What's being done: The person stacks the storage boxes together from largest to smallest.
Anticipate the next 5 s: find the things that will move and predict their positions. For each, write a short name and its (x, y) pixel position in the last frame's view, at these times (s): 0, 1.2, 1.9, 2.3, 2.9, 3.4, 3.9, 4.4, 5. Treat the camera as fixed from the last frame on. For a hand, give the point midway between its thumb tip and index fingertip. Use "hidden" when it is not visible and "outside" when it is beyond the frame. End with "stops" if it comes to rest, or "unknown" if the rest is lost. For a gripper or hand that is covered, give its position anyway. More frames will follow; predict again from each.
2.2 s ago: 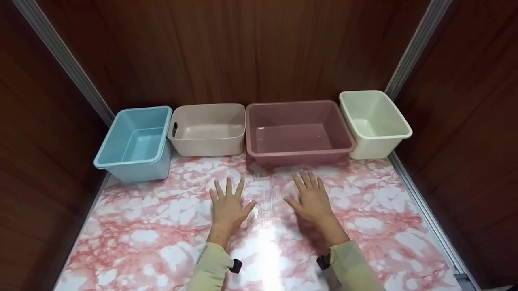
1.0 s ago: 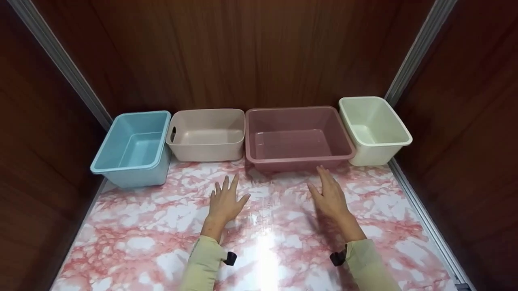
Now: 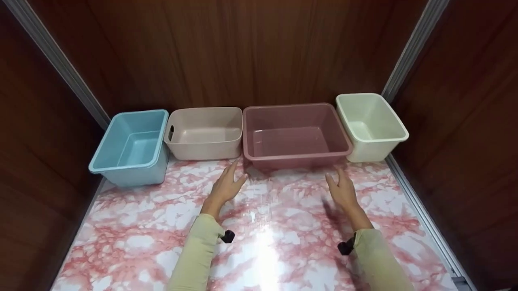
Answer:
left hand: (247, 166) (249, 158) (249, 153) (251, 149) (251, 144) stops
right hand: (333, 168) (352, 158) (347, 151) (348, 147) (342, 147) (344, 150) (343, 149) (344, 151) (347, 153)

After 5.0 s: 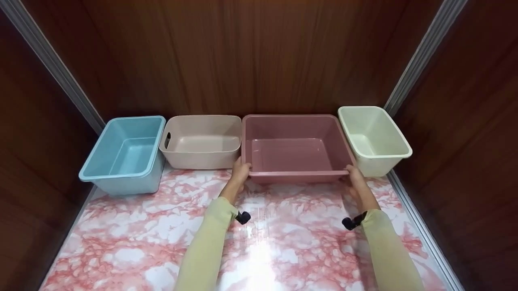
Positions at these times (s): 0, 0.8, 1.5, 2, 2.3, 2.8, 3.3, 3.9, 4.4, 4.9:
large dusty-rose plastic tub: (295, 149) (298, 153) (301, 160) (303, 166) (303, 169) (302, 173) stops
left hand: (253, 158) (254, 162) (255, 171) (256, 180) (255, 183) stops
right hand: (348, 168) (355, 173) (356, 178) (360, 186) (360, 189) (360, 195) (360, 195) (360, 194) (359, 196) (364, 185)

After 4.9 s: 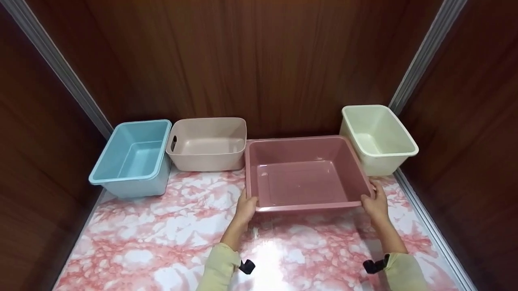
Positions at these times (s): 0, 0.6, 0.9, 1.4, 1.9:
left hand: (259, 187) (259, 188) (259, 187) (255, 183) (229, 152)

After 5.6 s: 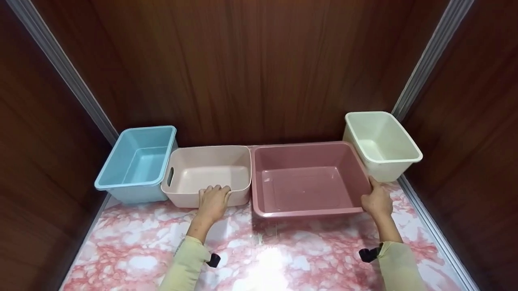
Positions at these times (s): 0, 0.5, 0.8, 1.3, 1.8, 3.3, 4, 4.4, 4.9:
beige bin with handle slots: (208, 176) (208, 181) (208, 183) (207, 186) (207, 188) stops
left hand: (235, 192) (235, 198) (235, 199) (235, 203) (236, 204) (223, 199) (168, 193) (163, 192) (165, 187)
right hand: (373, 182) (373, 183) (374, 183) (374, 183) (373, 182) (374, 182) (326, 180) (298, 178) (268, 182)

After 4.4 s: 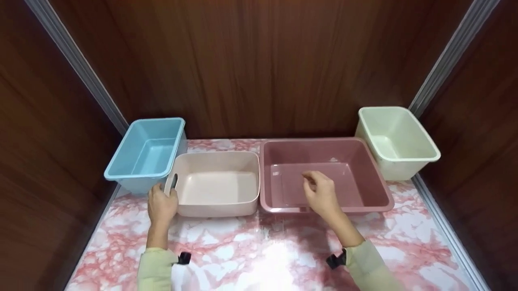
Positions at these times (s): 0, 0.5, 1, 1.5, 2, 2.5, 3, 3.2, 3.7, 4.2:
beige bin with handle slots: (215, 184) (215, 184) (215, 184) (215, 184) (212, 188) (210, 194) (205, 202) (203, 206) (203, 205) (210, 192)
left hand: (170, 184) (173, 179) (174, 181) (173, 181) (170, 184) (167, 191) (160, 201) (157, 205) (154, 202) (156, 187)
right hand: (307, 175) (276, 178) (264, 181) (261, 184) (261, 186) (258, 192) (257, 202) (256, 206) (259, 208) (270, 195)

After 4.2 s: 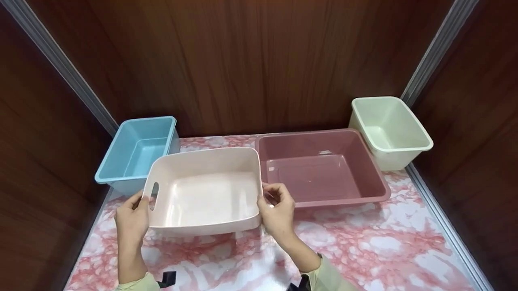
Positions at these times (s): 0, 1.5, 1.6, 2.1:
beige bin with handle slots: (205, 192) (275, 158) (280, 157) (305, 153)
left hand: (149, 189) (224, 156) (230, 155) (255, 150)
right hand: (266, 191) (335, 149) (341, 148) (367, 145)

